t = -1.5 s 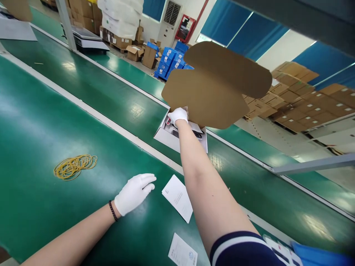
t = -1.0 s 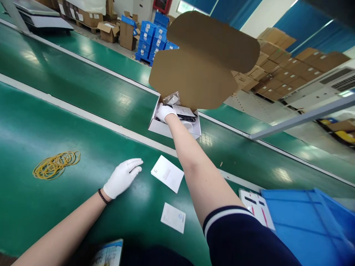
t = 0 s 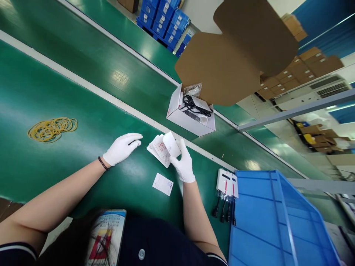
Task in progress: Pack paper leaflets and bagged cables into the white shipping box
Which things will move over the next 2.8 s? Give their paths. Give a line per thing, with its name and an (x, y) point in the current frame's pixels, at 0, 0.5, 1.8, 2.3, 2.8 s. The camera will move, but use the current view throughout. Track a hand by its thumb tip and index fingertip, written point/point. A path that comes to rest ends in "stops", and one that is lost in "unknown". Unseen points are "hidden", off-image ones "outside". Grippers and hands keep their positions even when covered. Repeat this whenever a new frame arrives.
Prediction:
white paper leaflet: (171, 145) (151, 157) (147, 143) (144, 139) (148, 145)
small white printed card: (163, 184) (163, 184) (163, 184) (153, 212) (170, 193)
left hand: (140, 141)/(142, 138) (148, 159)/(149, 157) (143, 145)/(142, 145) (140, 143)/(138, 142) (146, 148)/(144, 147)
right hand: (169, 155)/(181, 139) (148, 170)/(151, 154) (171, 174)/(172, 166) (154, 213)/(150, 198) (173, 182)/(172, 184)

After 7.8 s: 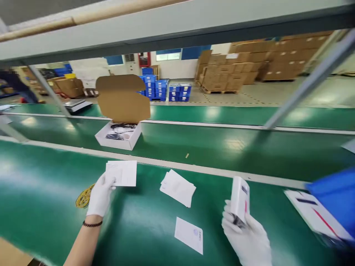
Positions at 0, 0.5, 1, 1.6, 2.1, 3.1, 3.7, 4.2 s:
bagged black cable with white card: (240, 202) (234, 199) (177, 162) (128, 132) (139, 135) (159, 132) (192, 154) (192, 154)
white paper leaflet: (179, 188) (179, 188) (179, 188) (179, 188) (179, 188) (179, 188) (174, 185) (166, 203)
white shipping box with brown lid: (119, 135) (119, 135) (130, 139) (172, 144) stops

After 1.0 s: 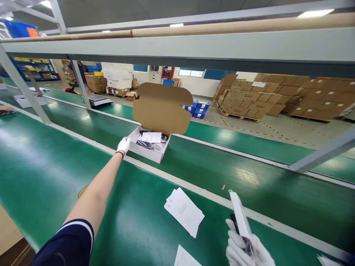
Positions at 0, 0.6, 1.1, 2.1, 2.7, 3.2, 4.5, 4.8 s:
bagged black cable with white card: (195, 182) (149, 136) (158, 142) (179, 144) (215, 178) stops
white paper leaflet: (185, 211) (185, 211) (185, 211) (185, 211) (180, 203) (171, 222) (162, 197) (163, 197)
white shipping box with brown lid: (149, 144) (194, 161) stops
left hand: (131, 137)/(129, 138) (155, 202)/(155, 190) (154, 199)/(156, 192) (155, 198)/(157, 194) (155, 199)/(157, 195) (157, 209)/(156, 212) (150, 199)/(149, 205) (150, 199)/(149, 207)

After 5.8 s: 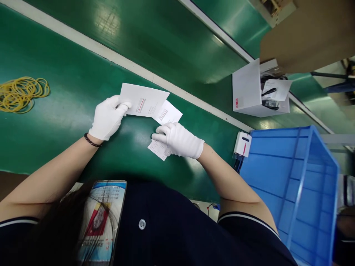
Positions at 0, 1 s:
white paper leaflet: (144, 101) (155, 114)
small white printed card: (161, 148) (169, 149)
left hand: (126, 104)/(127, 109) (138, 115)/(138, 123)
right hand: (167, 146)/(154, 137) (171, 135)/(170, 136)

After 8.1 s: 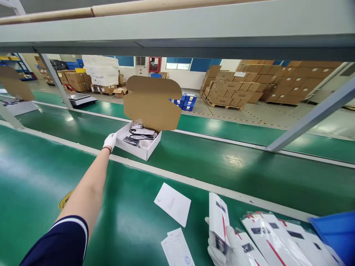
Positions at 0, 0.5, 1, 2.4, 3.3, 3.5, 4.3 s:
bagged black cable with white card: (219, 220) (150, 139) hidden (185, 166) stops
white paper leaflet: (173, 204) (173, 204) (173, 204) (177, 196) (146, 187) (148, 188) (158, 206)
small white printed card: (181, 248) (181, 248) (181, 248) (181, 248) (179, 251) (180, 251) (182, 261)
white shipping box with brown lid: (137, 140) (153, 147) (163, 146) (195, 182) stops
left hand: (122, 132)/(120, 133) (138, 159)/(134, 150) (147, 157)/(148, 155) (144, 195)/(149, 185) (137, 192)/(139, 189) (138, 194)/(141, 190) (150, 211)/(154, 200)
right hand: (223, 225)/(210, 226) (152, 138)/(153, 134) unknown

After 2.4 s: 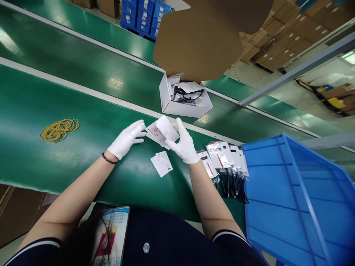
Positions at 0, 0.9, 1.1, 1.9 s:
white paper leaflet: (168, 129) (138, 123) (140, 123) (151, 136)
left hand: (142, 123)/(144, 119) (132, 124)/(133, 123) (133, 125)/(134, 123) (146, 137)/(149, 130)
right hand: (164, 140)/(176, 117) (164, 168)/(160, 151) (164, 169)/(160, 149) (173, 159)/(170, 151)

